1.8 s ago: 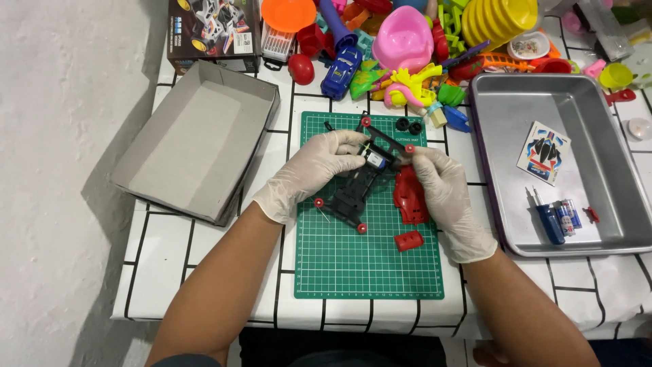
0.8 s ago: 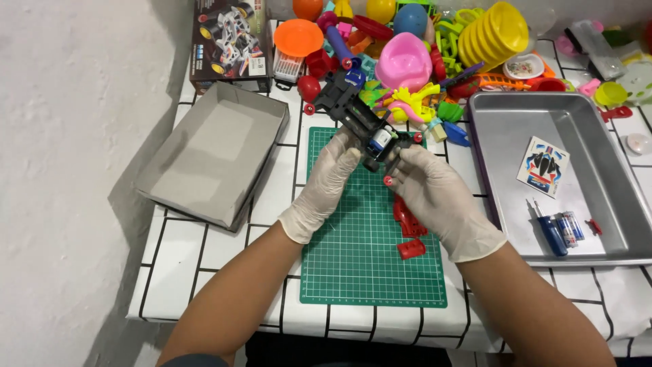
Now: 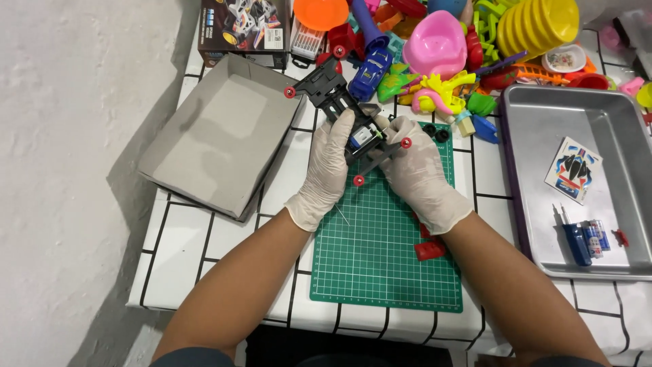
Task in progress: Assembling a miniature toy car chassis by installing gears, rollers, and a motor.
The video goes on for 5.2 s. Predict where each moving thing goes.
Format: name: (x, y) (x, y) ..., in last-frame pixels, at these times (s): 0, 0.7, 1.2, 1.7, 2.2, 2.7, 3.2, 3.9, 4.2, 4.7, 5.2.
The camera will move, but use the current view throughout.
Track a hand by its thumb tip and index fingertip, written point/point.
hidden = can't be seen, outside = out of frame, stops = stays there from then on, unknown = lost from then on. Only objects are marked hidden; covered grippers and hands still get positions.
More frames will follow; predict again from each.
black toy car chassis with red rollers: (344, 113) (376, 123) (380, 123) (381, 129) (380, 135) (381, 137) (380, 139) (382, 132) (376, 134) stops
small black wheel: hidden (418, 149) (410, 156) (409, 159) (408, 163) (407, 163) (407, 165) (407, 157) stops
left hand: (369, 102)/(368, 98) (381, 113)/(404, 121) (392, 116)/(410, 126) (391, 121)/(407, 123) (392, 133)/(400, 128) (397, 139)/(402, 129) (396, 137)/(400, 127) (403, 135)/(405, 127) (399, 127)/(407, 132) (404, 126)/(412, 133) (406, 126)/(411, 133)
right hand: (375, 154)/(385, 142) (418, 156)/(416, 133) (413, 160)/(409, 143) (412, 160)/(406, 145) (411, 163)/(407, 149) (407, 166)/(404, 154) (407, 169)/(406, 155) (409, 160)/(408, 146) (408, 160)/(405, 146) (419, 152)/(410, 144) (418, 158)/(409, 140)

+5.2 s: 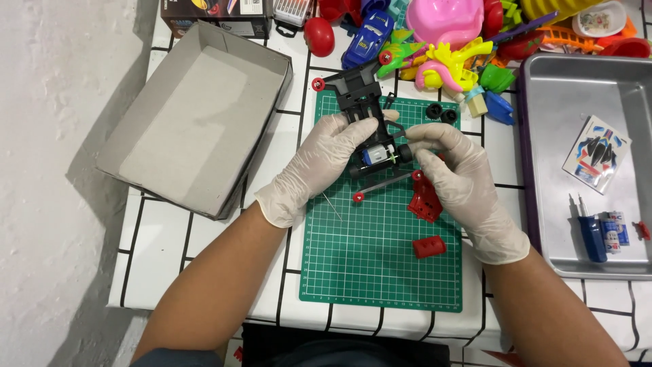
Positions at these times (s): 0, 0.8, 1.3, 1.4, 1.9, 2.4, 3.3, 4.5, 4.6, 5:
black toy car chassis with red rollers: (367, 125) (364, 125) (359, 121) (359, 120) (368, 129) (369, 129) (369, 131) (382, 160) stops
small black wheel: (404, 153) (401, 151) (398, 145) (397, 145) (404, 158) (403, 158) (404, 160) (406, 193) (405, 193) (407, 200)
left hand: (402, 120)/(409, 127) (394, 121)/(404, 125) (392, 114)/(403, 117) (392, 115)/(402, 120) (393, 127)/(402, 124) (393, 127)/(404, 125) (395, 128)/(404, 132) (407, 162)/(411, 172) (407, 161)/(411, 172) (407, 164)/(409, 181)
right hand: (417, 152)/(407, 132) (416, 149)/(407, 167) (419, 156)/(407, 151) (417, 157)/(402, 142) (410, 149)/(398, 148) (407, 153)/(397, 153) (411, 150)/(396, 157) (432, 137)/(426, 120) (444, 133)/(441, 122) (458, 132)/(466, 112)

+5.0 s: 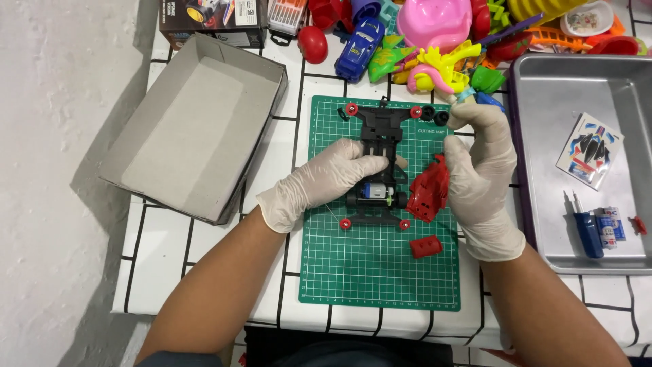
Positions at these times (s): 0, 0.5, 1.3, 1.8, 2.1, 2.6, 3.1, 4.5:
black toy car chassis with red rollers: (379, 165) (390, 195) (394, 199) (394, 200) (394, 200) (387, 183) (370, 165) (374, 176)
small black wheel: (402, 200) (404, 233) (401, 237) (401, 237) (401, 237) (401, 218) (391, 195) (395, 204)
small black wheel: (441, 118) (441, 118) (441, 118) (441, 118) (441, 118) (441, 118) (441, 118) (450, 130)
left hand: (402, 165)/(404, 181) (404, 194)/(377, 204) (393, 201)/(387, 217) (398, 203)/(386, 219) (395, 200)/(386, 216) (397, 192)/(395, 208) (381, 166)/(376, 168) (363, 181)/(356, 168)
right hand: (451, 133)/(457, 113) (411, 164)/(412, 125) (382, 157)/(395, 117) (384, 150)/(387, 121) (386, 148)/(388, 122) (440, 123)/(441, 100) (439, 133)/(439, 110) (444, 136)/(446, 120)

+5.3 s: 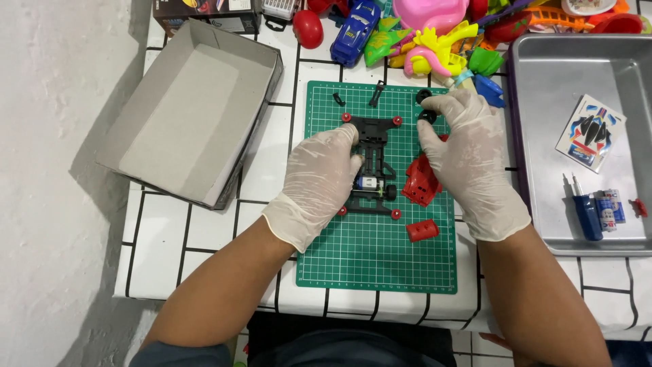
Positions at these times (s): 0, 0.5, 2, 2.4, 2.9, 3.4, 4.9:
small black wheel: (427, 117) (390, 150) (373, 148) (377, 145) (415, 141) hidden (408, 138)
left hand: (356, 159)/(355, 148) (362, 146)/(369, 122) (362, 140)/(353, 130) (364, 139)/(352, 130) (361, 151)/(344, 152) (357, 134)/(351, 146) (369, 136)/(361, 144)
right hand: (424, 126)/(423, 105) (387, 157)/(380, 137) (375, 154)/(365, 140) (378, 151)/(369, 135) (412, 152)/(411, 134) (408, 138)/(411, 139) (397, 142)/(412, 85)

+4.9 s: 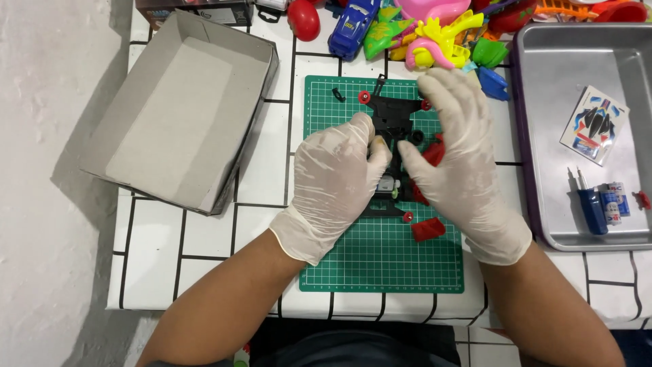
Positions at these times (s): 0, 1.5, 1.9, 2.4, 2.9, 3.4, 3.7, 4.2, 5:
black toy car chassis with red rollers: (388, 158) (379, 168) stops
small black wheel: (416, 137) (416, 137) (417, 137) (417, 136) (436, 112) (400, 131) (396, 133) (399, 134) (402, 138)
thin metal axle: hidden hidden (329, 197) (329, 201) (369, 130) (379, 134) (379, 133) (379, 133) (383, 141)
left hand: (373, 135)/(365, 143) (370, 146)/(360, 149) (332, 167)/(331, 167) (320, 196)/(317, 194) (354, 133)/(358, 126) (368, 127)/(376, 131) (367, 127)/(373, 132) (366, 129)/(374, 128) (374, 133)/(369, 143)
right hand: (402, 140)/(420, 80) (416, 143)/(424, 126) (417, 147)/(421, 132) (415, 145)/(421, 132) (432, 122)/(431, 96) (396, 140)/(398, 113) (394, 143)/(391, 117) (398, 143)/(395, 117) (400, 148)/(403, 117)

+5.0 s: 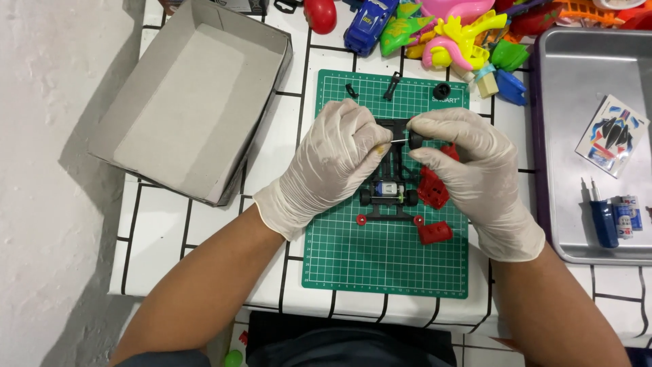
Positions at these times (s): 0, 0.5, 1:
small black wheel: (415, 140) (416, 144) (477, 98)
thin metal axle: (395, 142) (399, 146) (452, 86)
left hand: (386, 132)/(381, 143) (389, 139)/(386, 152) (380, 145)/(364, 145)
right hand: (411, 150)/(417, 118) (411, 155)/(413, 122) (461, 103)/(469, 81)

